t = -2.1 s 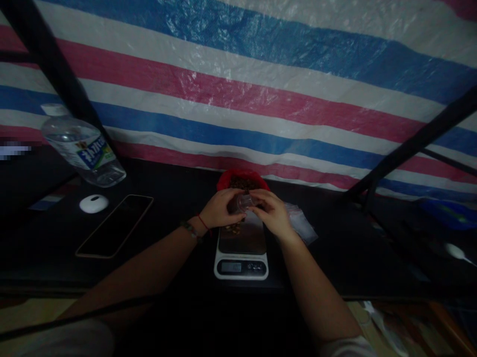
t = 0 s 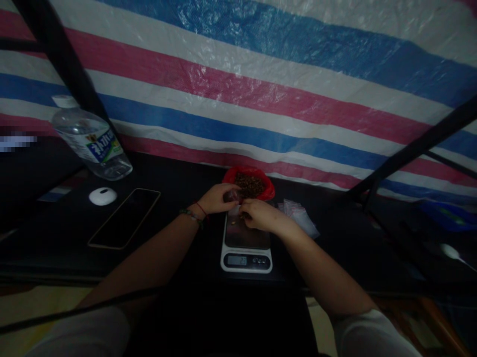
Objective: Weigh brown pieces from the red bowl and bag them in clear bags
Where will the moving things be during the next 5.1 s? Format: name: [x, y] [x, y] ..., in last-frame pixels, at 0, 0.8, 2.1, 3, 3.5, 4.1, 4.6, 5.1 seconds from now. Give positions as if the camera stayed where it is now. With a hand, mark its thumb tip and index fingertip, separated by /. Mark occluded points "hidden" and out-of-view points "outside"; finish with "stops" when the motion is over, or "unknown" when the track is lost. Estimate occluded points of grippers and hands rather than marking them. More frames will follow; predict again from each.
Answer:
handful of brown pieces: [243, 214] [248, 198] [244, 199] hidden hidden hidden hidden hidden
left hand: [237, 203]/[241, 190] [238, 207]/[243, 194] [240, 201]/[244, 190] [240, 203]/[244, 191] [241, 203]/[243, 195] [240, 200]/[243, 189] [239, 199]/[242, 187] [244, 207]/[249, 181]
right hand: [247, 219]/[240, 218] [250, 204]/[245, 203] [252, 201]/[247, 200] [256, 220]/[249, 223] [239, 195]/[232, 195] [245, 224]/[237, 224] [240, 216]/[232, 218] [240, 202]/[236, 202]

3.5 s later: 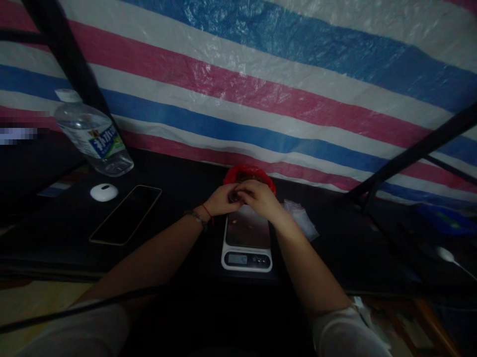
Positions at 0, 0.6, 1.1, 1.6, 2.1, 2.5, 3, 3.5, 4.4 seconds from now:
small clear zip bag: [235, 197] [237, 195] [238, 193] [249, 201] [266, 197] [273, 198] [278, 202] [280, 204] [284, 205]
left hand: [242, 202]/[245, 195] [242, 199]/[245, 188] [241, 198]/[244, 186] [246, 206]/[251, 181] [249, 204]/[253, 191] [252, 203]/[252, 198] [250, 199]/[250, 198] [249, 195]/[247, 196] [251, 198]/[250, 200]
right hand: [241, 194]/[234, 194] [246, 223]/[238, 223] [242, 215]/[234, 217] [242, 201]/[238, 201] [262, 188]/[258, 192] [255, 197]/[254, 193] [255, 197]/[253, 195] [258, 194]/[256, 195] [253, 199]/[252, 200]

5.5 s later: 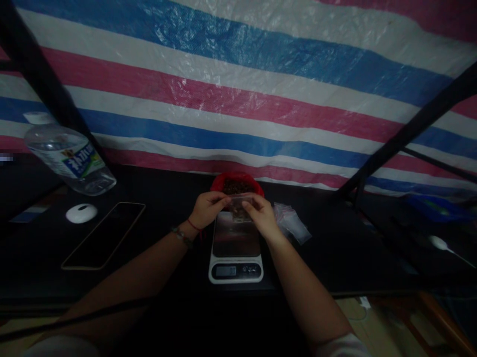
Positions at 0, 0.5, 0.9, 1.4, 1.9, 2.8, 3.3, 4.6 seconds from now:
small clear plastic cup: hidden [259, 211] [259, 211] [259, 211] [259, 211] [246, 188] [240, 195] [235, 193]
small clear zip bag: [238, 207] [296, 193] [301, 205] [291, 206] stops
left hand: [230, 200]/[231, 203] [226, 197]/[229, 196] [225, 196]/[227, 197] [225, 197]/[227, 198] [226, 197]/[227, 199] [212, 190]/[213, 181] [223, 202]/[221, 188] [219, 194]/[222, 190]
right hand: [243, 203]/[240, 204] [299, 185]/[299, 186] [303, 200]/[302, 199] [273, 229]/[273, 215] unknown

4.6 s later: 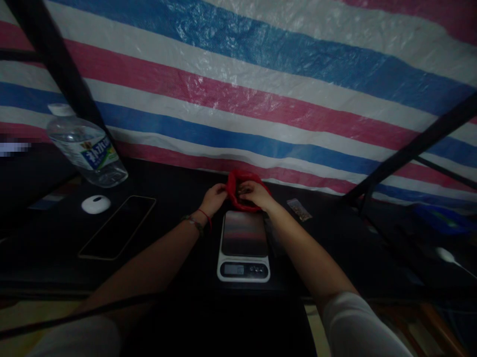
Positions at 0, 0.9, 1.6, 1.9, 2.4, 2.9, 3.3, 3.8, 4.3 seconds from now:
small clear plastic cup: [244, 192] [244, 188] [246, 187] [248, 189] [248, 196] [250, 200] [246, 215] [245, 219] [245, 219]
left hand: [228, 193]/[230, 189] [235, 193]/[236, 182] [226, 192]/[232, 184] [224, 186]/[228, 182] [243, 201]/[248, 197] [239, 198]/[247, 192] [230, 196]/[233, 192] [222, 191]/[226, 182] [222, 191]/[228, 186]
right hand: [241, 198]/[239, 188] [242, 193]/[236, 188] [243, 192]/[243, 183] [245, 196]/[245, 187] [245, 201]/[244, 191] [249, 209]/[250, 197] [247, 221]/[244, 212] [257, 200]/[250, 194] [234, 202]/[230, 198]

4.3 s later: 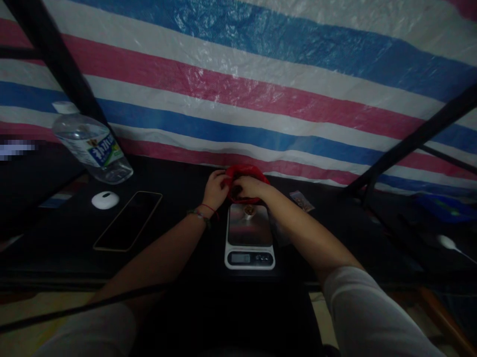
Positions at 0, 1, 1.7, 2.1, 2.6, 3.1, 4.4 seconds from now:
small clear zip bag: [319, 243] [319, 243] [319, 243] [319, 243] [319, 243] [306, 238] [230, 174]
left hand: [225, 185]/[231, 179] [252, 220]/[257, 202] [248, 211]/[250, 197] [245, 204]/[248, 195] [247, 205]/[250, 200] [240, 192]/[244, 193] [235, 185]/[228, 168]
right hand: [238, 195]/[234, 192] [256, 193]/[251, 190] [257, 207]/[249, 207] [263, 203]/[256, 202] [293, 208]/[289, 200] [301, 246]/[301, 225] [233, 186]/[226, 162]

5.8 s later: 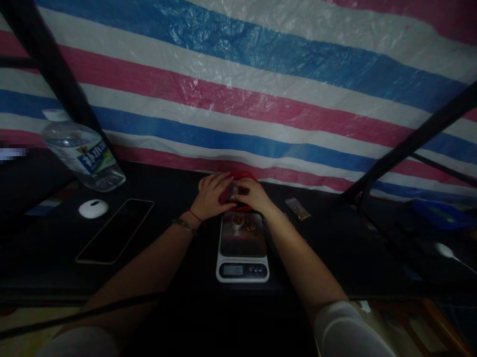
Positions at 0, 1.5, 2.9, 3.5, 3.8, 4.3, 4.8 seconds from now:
small clear plastic cup: [238, 221] [238, 221] [250, 204] [249, 201] [261, 198] [277, 202] [276, 205]
small clear zip bag: [230, 193] [224, 192] [237, 206] [237, 207] [233, 201] [232, 198] [232, 196]
left hand: [235, 204]/[233, 179] [232, 198]/[229, 181] [245, 215]/[244, 195] [247, 214]/[246, 194] [241, 204]/[238, 188] [238, 202]/[236, 188] [238, 201]/[236, 187]
right hand: [233, 197]/[231, 187] [246, 198]/[242, 196] [246, 211]/[248, 197] [251, 209]/[250, 192] [262, 205]/[260, 191] [273, 206]/[276, 196] [249, 241]/[241, 218]

